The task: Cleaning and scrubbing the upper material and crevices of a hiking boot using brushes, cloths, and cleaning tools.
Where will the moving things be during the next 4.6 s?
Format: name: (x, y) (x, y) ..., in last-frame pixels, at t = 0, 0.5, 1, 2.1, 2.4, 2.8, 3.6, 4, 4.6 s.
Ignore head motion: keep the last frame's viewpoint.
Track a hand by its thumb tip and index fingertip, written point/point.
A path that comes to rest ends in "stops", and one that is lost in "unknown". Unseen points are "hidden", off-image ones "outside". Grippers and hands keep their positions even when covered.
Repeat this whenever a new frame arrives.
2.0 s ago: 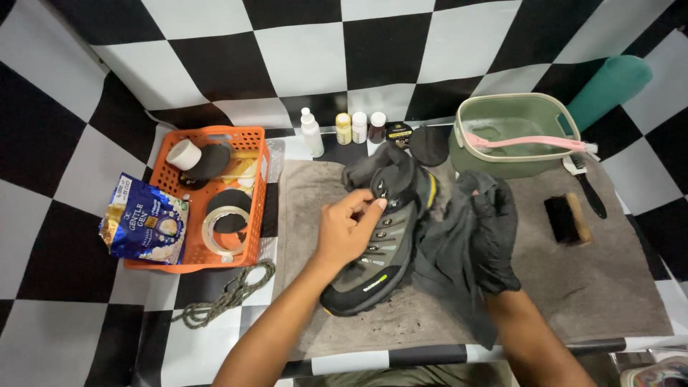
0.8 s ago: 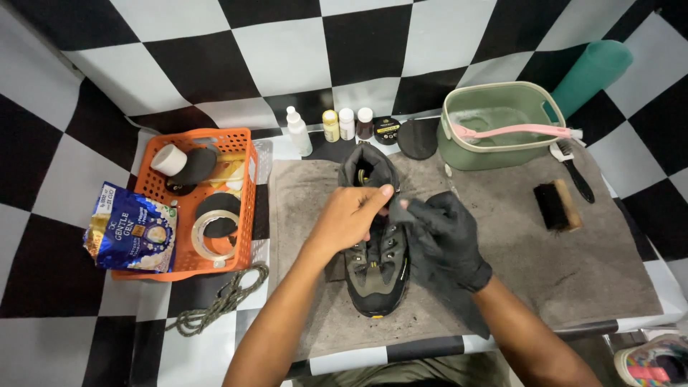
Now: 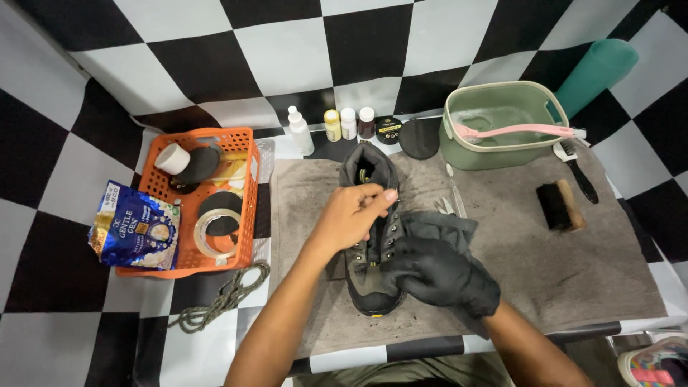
gray and black hiking boot: (373, 234) (374, 235) (375, 235) (370, 229) (372, 230) (367, 224) (367, 217) stops
dark gray cloth: (439, 239) (437, 240) (432, 247) (427, 248) (445, 253) (431, 255) (426, 256) stops
left hand: (391, 194)/(389, 204) (392, 208)/(379, 190) (387, 207)/(374, 189) (357, 201)/(362, 185) (360, 195)/(369, 182) (354, 190)/(362, 174) (380, 237)/(339, 153) (380, 223)/(337, 158) (386, 216)/(336, 158)
right hand: (395, 277)/(380, 267) (404, 263)/(390, 248) (417, 241)/(412, 228) (421, 221)/(421, 207) (409, 243)/(402, 222) (441, 236)/(437, 224) (429, 233)/(426, 234) stops

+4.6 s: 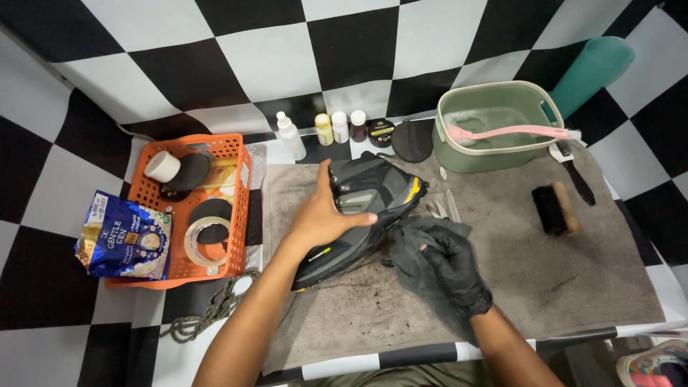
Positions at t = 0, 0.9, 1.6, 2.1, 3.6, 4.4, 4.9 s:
gray and black hiking boot: (360, 217) (367, 234) (367, 241) (365, 237) (369, 239) (374, 247) (368, 238)
dark gray cloth: (419, 260) (429, 261) (436, 237) (431, 257) (432, 230) (432, 241) (433, 272)
left hand: (379, 222)/(328, 162) (366, 193)/(356, 164) (372, 191)/(379, 182) (363, 188)/(368, 180) (366, 191)/(372, 184) (382, 198)/(391, 190) (358, 185)/(363, 180)
right hand: (421, 239)/(418, 235) (441, 231)/(441, 224) (382, 229)/(377, 204) (411, 213)/(417, 189) (393, 225)/(377, 200) (411, 234)/(397, 219) (432, 221)/(421, 202)

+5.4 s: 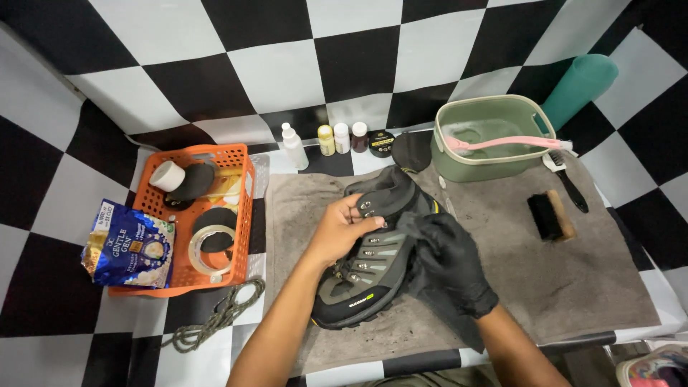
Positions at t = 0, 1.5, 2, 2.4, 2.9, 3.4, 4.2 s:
gray and black hiking boot: (374, 247) (359, 198) (359, 228) (358, 226) (358, 231) (352, 236) (350, 239)
dark gray cloth: (432, 274) (535, 287) (548, 249) stops
small metal thread snips: hidden (447, 230) (441, 224) (440, 225) (449, 222) (415, 241) (381, 225)
left hand: (387, 222)/(385, 200) (335, 204)/(337, 194) (352, 249)/(357, 221) (369, 181)/(368, 169) (380, 220)/(380, 198) (382, 227)/(383, 224) (374, 211)/(371, 215)
right hand: (420, 244)/(415, 223) (646, 246)/(615, 226) (437, 239)/(447, 223) (440, 238)/(452, 221) (451, 231)/(454, 227) (397, 260)/(403, 236) (382, 234)/(377, 226)

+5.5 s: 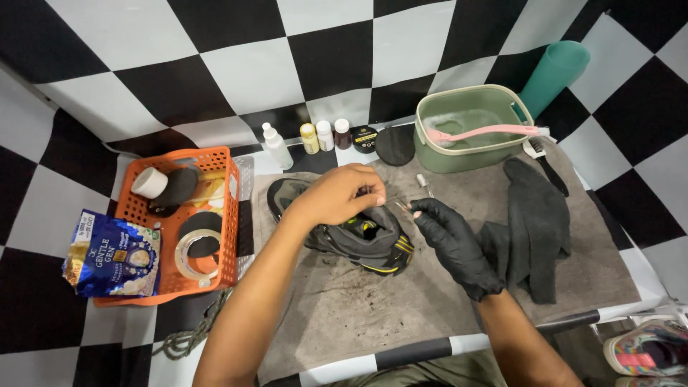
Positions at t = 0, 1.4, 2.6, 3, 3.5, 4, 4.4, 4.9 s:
small metal thread snips: (405, 207) (393, 207) (403, 200) (403, 201) (391, 204) (394, 212) (437, 215) (443, 233)
left hand: (384, 199)/(375, 203) (382, 197)/(377, 199) (378, 172)/(373, 181) (377, 192)/(371, 196) (370, 192)/(369, 197) (361, 181)/(360, 195) (316, 177)/(318, 196) (331, 258)/(334, 246)
right hand: (416, 213)/(407, 209) (396, 211)/(392, 203) (403, 205)/(399, 199) (403, 206)/(400, 199) (395, 208)/(389, 206) (393, 218)/(389, 214) (448, 224)/(439, 217) (451, 244)/(443, 237)

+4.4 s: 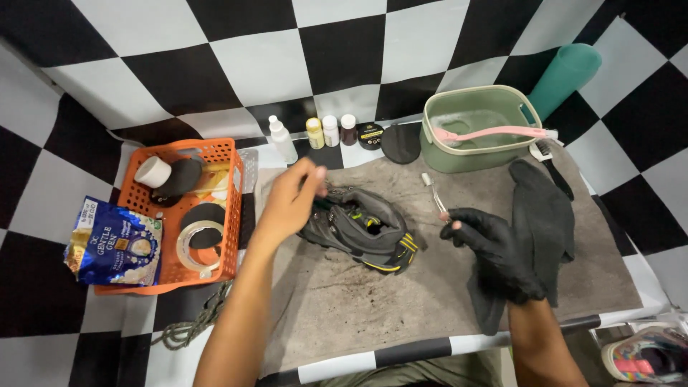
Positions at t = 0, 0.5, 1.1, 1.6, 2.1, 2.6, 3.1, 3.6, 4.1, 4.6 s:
small metal thread snips: (443, 213) (448, 232) (445, 228) (445, 229) (426, 236) (403, 223) (446, 212) stops
left hand: (323, 171)/(324, 190) (336, 252)/(339, 241) (398, 216)/(389, 226) (373, 225)/(374, 194) (395, 241)/(393, 212) (397, 241)/(395, 209) (398, 244)/(397, 209) (443, 265)/(434, 228) (408, 276)/(406, 264) (357, 228)/(336, 211)
right hand: (454, 223)/(444, 216) (455, 243)/(447, 236) (451, 244)/(444, 233) (451, 242)/(445, 233) (431, 250)/(434, 229) (412, 234)/(415, 219) (454, 210)/(451, 204) (459, 213)/(455, 206) stops

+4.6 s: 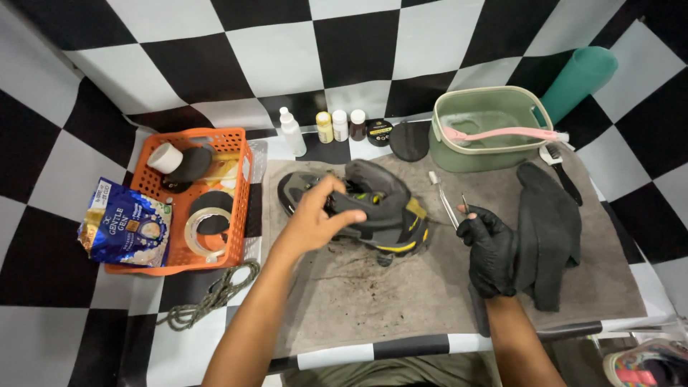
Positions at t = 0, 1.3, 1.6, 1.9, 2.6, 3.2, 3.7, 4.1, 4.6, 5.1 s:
gray and black hiking boot: (360, 212) (366, 202) (358, 214) (352, 218) (360, 226) (362, 227) (382, 226) (385, 232) stops
small metal thread snips: (459, 213) (456, 212) (458, 211) (457, 211) (454, 211) (456, 212) (457, 212) (456, 212) (419, 248) (392, 240)
left hand: (366, 219)/(345, 201) (340, 161)/(334, 167) (346, 167)/(340, 174) (349, 170)/(346, 174) (364, 198)/(378, 185) (369, 203)/(369, 192) (392, 198)/(379, 184) (404, 194)/(394, 182) (395, 199)/(387, 182) (398, 197)/(393, 184)
right hand: (469, 213)/(464, 206) (465, 215)/(460, 207) (467, 214)/(462, 207) (466, 215)/(462, 206) (463, 216)/(459, 208) (463, 216)/(461, 207) (463, 216)/(460, 208) (463, 215)/(458, 210) (420, 253)/(425, 228) (398, 246)/(400, 223)

